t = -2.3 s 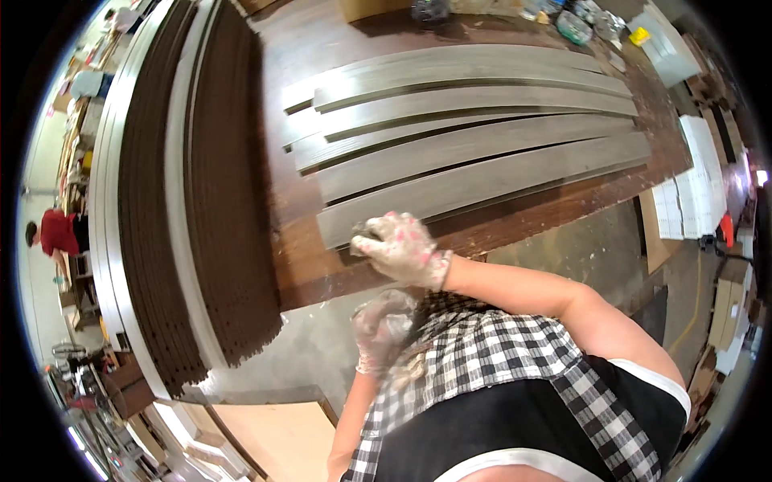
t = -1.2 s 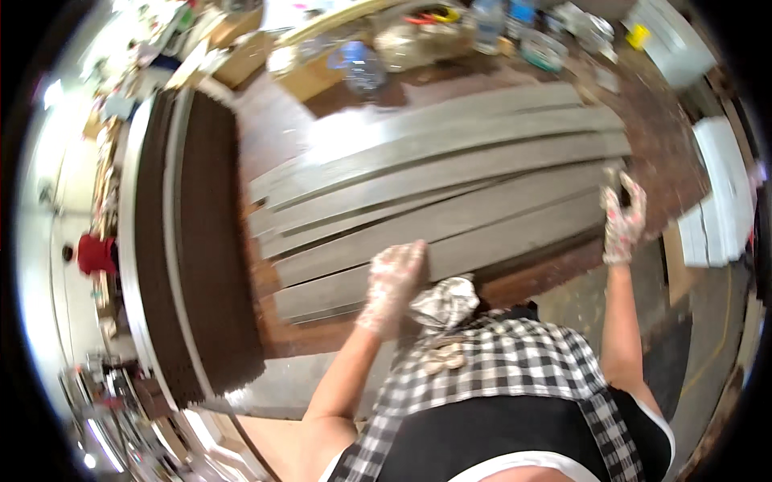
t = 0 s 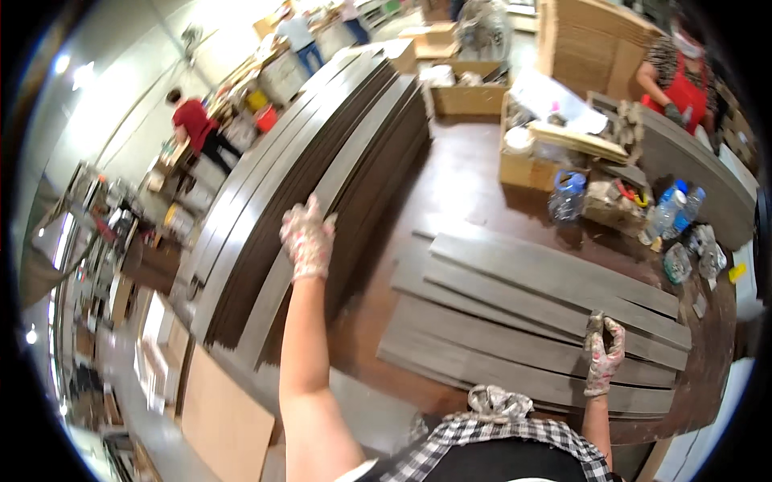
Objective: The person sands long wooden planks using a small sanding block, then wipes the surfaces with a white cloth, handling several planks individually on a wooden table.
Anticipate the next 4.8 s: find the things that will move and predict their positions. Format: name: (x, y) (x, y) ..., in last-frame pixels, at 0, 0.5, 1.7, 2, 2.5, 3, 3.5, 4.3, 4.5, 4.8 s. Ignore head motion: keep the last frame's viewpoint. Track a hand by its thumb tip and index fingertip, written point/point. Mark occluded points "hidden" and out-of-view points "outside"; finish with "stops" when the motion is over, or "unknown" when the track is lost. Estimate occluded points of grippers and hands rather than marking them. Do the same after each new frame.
small sanding block: (595, 329) (594, 339) (417, 320) (546, 361) (581, 364) (612, 378) (680, 377) (647, 399) (607, 393) (558, 380)
white cloth: (499, 404) (499, 404) (499, 404) (499, 404) (499, 404) (499, 404) (499, 404) (527, 427) (487, 423) (482, 421)
long grey wooden plank: (328, 187) (305, 238) (348, 182) stops
left hand: (334, 220)/(313, 199) (345, 213)/(337, 198) (487, 403)/(502, 393) (497, 400)/(504, 392) (525, 402)/(530, 395) (520, 390)/(549, 360) (513, 386)/(546, 357) (534, 418)/(549, 408) (494, 430)/(495, 414) (477, 423)/(484, 410)
right hand: (596, 337)/(606, 322) (593, 346)/(601, 329) (419, 337)/(412, 323) (539, 368)/(542, 352) (576, 369)/(583, 361) (615, 381)/(618, 377) (680, 376)/(683, 372) (638, 406)/(653, 396) (599, 402)/(614, 391) (553, 390)/(568, 374)

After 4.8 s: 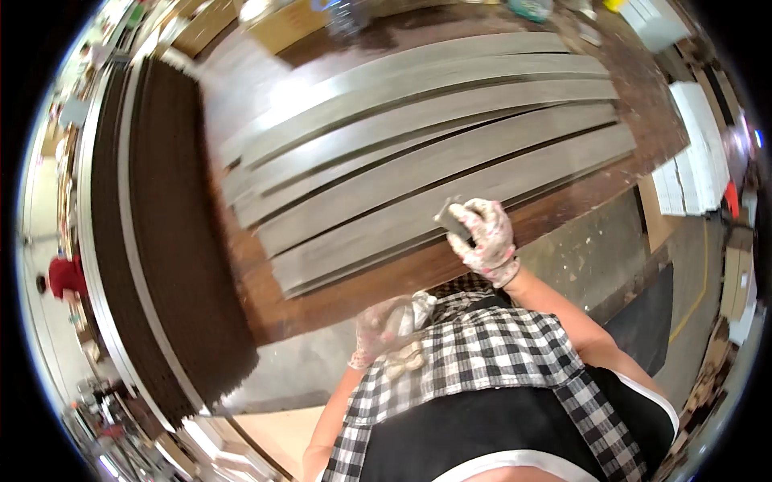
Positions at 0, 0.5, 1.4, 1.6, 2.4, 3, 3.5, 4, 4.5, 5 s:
small sanding block: (451, 219) (301, 275) (639, 151) (551, 136) (518, 152) (528, 163) (462, 188) (313, 262) (331, 250) (600, 124)
white cloth: (413, 312) (402, 337) (336, 312) (417, 244) (311, 312) stops
long grey wooden plank: (458, 199) (458, 199) (458, 199) (458, 199) (426, 205) (437, 203) (423, 225) (459, 196) stops
left hand: (408, 320)/(404, 301) (376, 338)/(377, 331) (304, 256)/(303, 258) (412, 219)/(408, 194) (393, 243)/(381, 229) (386, 247)/(380, 227) (399, 287)/(405, 269) (375, 289)/(359, 275) (374, 287)/(363, 270) (346, 274)/(317, 244)
right hand: (456, 232)/(455, 206) (314, 290)/(299, 284) (632, 151)/(642, 144) (554, 146)/(564, 130) (520, 156)/(525, 140) (529, 168)/(538, 150) (473, 202)/(470, 178) (320, 268)/(305, 253) (342, 255)/(328, 240) (601, 134)/(602, 121)

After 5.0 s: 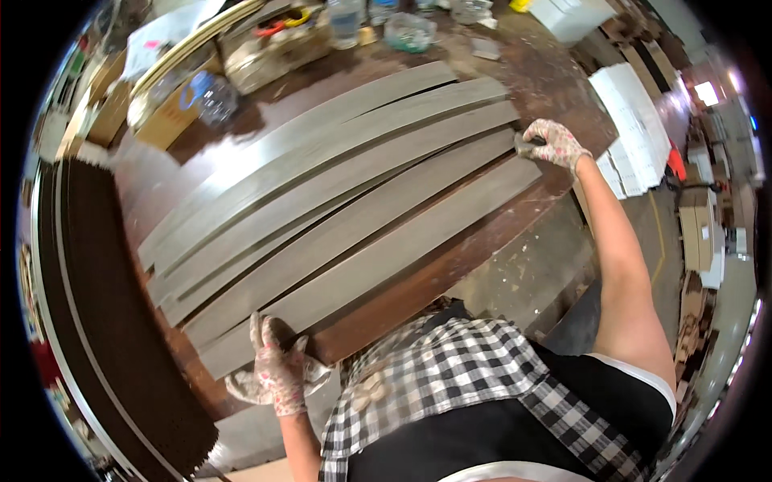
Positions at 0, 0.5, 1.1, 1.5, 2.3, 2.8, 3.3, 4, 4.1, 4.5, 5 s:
small sanding block: (526, 145) (527, 146) (498, 199) (327, 301) (425, 234) (565, 165) (367, 271) (307, 316) (361, 277) (474, 211) (546, 144)
left hand: (301, 339)/(269, 317) (285, 333)/(259, 299) (304, 326)/(283, 300) (347, 357)/(340, 344) (371, 310)/(370, 296) (332, 303)/(331, 286) (297, 312)/(277, 294) (255, 310)/(246, 293) (270, 302)/(261, 285) (362, 280)/(363, 247) (368, 279)/(371, 254)
right hand: (528, 154)/(528, 141) (535, 152)/(532, 137) (496, 205)/(507, 182) (331, 310)/(316, 291) (426, 243)/(427, 220) (557, 166)/(567, 157) (373, 282)/(366, 262) (321, 323)/(310, 314) (367, 294)/(357, 276) (480, 223)/(486, 201) (552, 149)/(548, 136)

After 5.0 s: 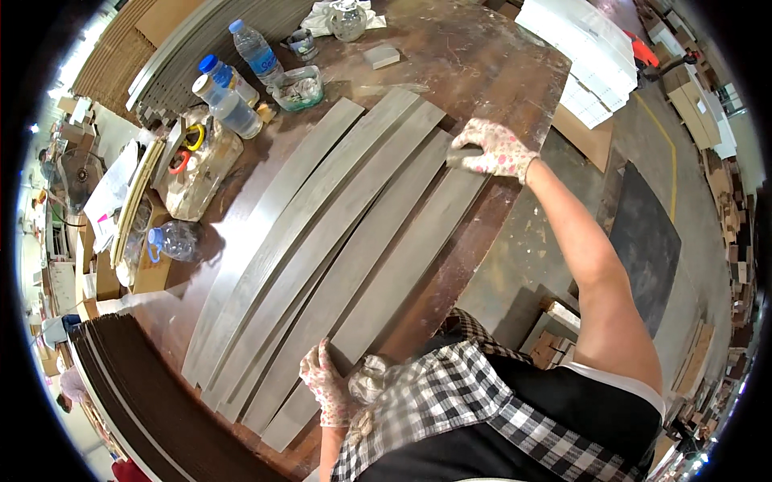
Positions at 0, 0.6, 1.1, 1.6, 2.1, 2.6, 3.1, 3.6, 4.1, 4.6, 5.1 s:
small sanding block: (462, 155) (440, 201) (289, 308) (318, 291) (326, 277) (329, 302) (288, 338) (481, 146) (454, 118) (464, 83) (446, 94)
long grey wooden plank: (388, 277) (288, 345) (156, 450) (162, 426) (198, 442) (199, 450) (155, 433) stops
long grey wooden plank: hidden (350, 338) (350, 338) (350, 338) (350, 338) (350, 338) (351, 350) (365, 334) (338, 309) (336, 329) (336, 329)
bundle of grey wooden planks: (289, 217) (289, 217) (289, 217) (289, 217) (289, 217) (289, 217) (289, 217) (289, 217) (289, 217) (289, 217) (345, 249)
left hand: (329, 358)/(324, 339) (294, 429)/(251, 419) (179, 465)/(165, 473) (179, 446)/(165, 450) (172, 441)/(161, 444) (171, 447)/(160, 441) (319, 403)/(295, 389) (278, 429)/(259, 431) (250, 416)/(238, 417) (217, 405)/(207, 404) (220, 399)/(213, 396)
right hand: (470, 160)/(462, 145) (450, 212)/(446, 181) (298, 313)/(284, 292) (325, 293)/(313, 279) (331, 280)/(320, 262) (327, 302)/(314, 287) (292, 338)/(280, 322) (482, 149)/(500, 124) (457, 118)/(480, 95) (459, 84)/(486, 68) (442, 95)/(461, 63)

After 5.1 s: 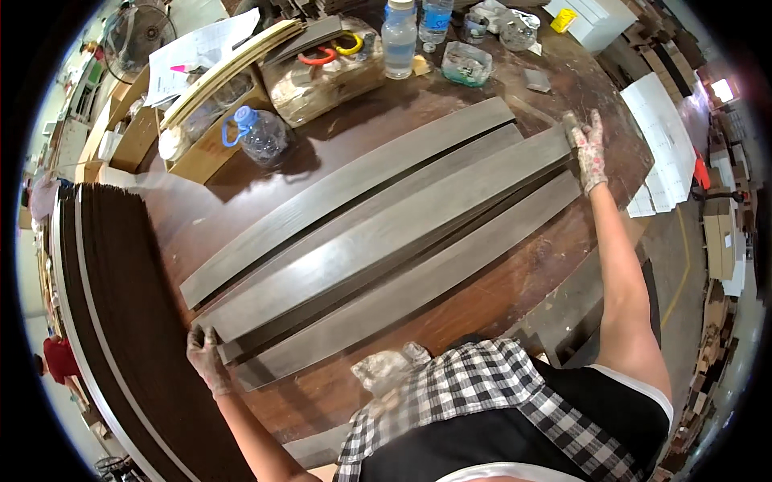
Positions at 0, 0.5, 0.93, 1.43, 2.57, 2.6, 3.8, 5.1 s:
small sanding block: (571, 128) (570, 120) (584, 152) (554, 139) (525, 96) (525, 96) (402, 195) (213, 362)
bundle of grey wooden planks: (398, 225) (386, 227) (413, 281) (417, 297) (417, 297) (417, 297) hidden hidden
long grey wooden plank: hidden hidden (378, 249) (391, 253) (359, 202) (360, 203) (381, 258) (408, 247)
left hand: (214, 325)/(206, 319) (210, 327)/(202, 320) (225, 373)/(221, 368) (210, 342)/(203, 340) (186, 296)/(181, 291) (185, 296)/(181, 291) (322, 343)/(300, 294) (392, 332)/(390, 308)
right hand: (570, 127)/(589, 111) (574, 118)/(591, 105) (586, 147)/(603, 134) (550, 131)/(561, 104) (529, 91)/(541, 75) (527, 89)/(538, 75) (424, 204)/(409, 161) (219, 363)/(209, 355)

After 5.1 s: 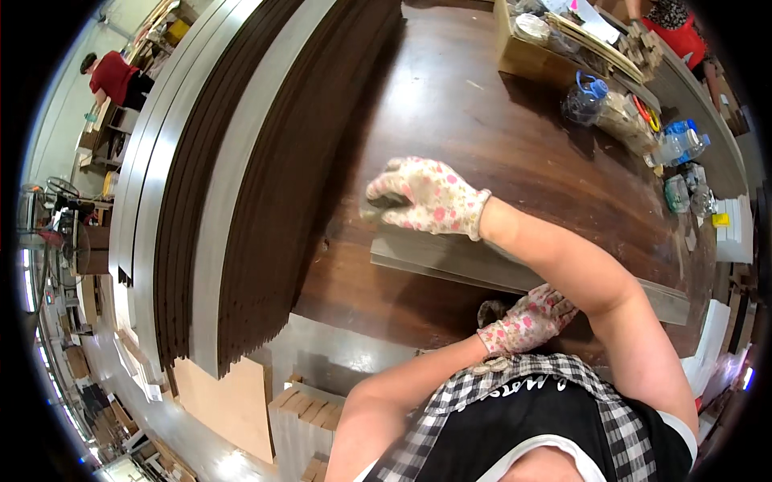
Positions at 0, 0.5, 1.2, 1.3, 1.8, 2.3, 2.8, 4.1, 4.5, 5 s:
small sanding block: (379, 207) (418, 220) (572, 252) (629, 269) (654, 274) (656, 284) (687, 304) (608, 301) (376, 237) (453, 270)
white cloth: (492, 313) (492, 313) (492, 313) (492, 313) (492, 313) (492, 313) (492, 313) (508, 356) (434, 339) (456, 346)
left hand: (558, 324)/(577, 304) (547, 327)/(557, 314) (540, 322)/(560, 314) (544, 325)/(562, 315) (578, 308)/(603, 279) (579, 301)/(607, 263) (581, 304)/(605, 262) (490, 350)/(509, 342) (425, 344)/(427, 328) (463, 319)/(471, 302)
right hand: (391, 215)/(381, 197) (426, 232)/(424, 211) (570, 270)/(569, 254) (619, 273)/(617, 262) (653, 284)/(652, 276) (660, 289)/(660, 280) (686, 310)/(688, 298) (595, 309)/(620, 294) (388, 264)/(379, 237) (457, 283)/(459, 263)

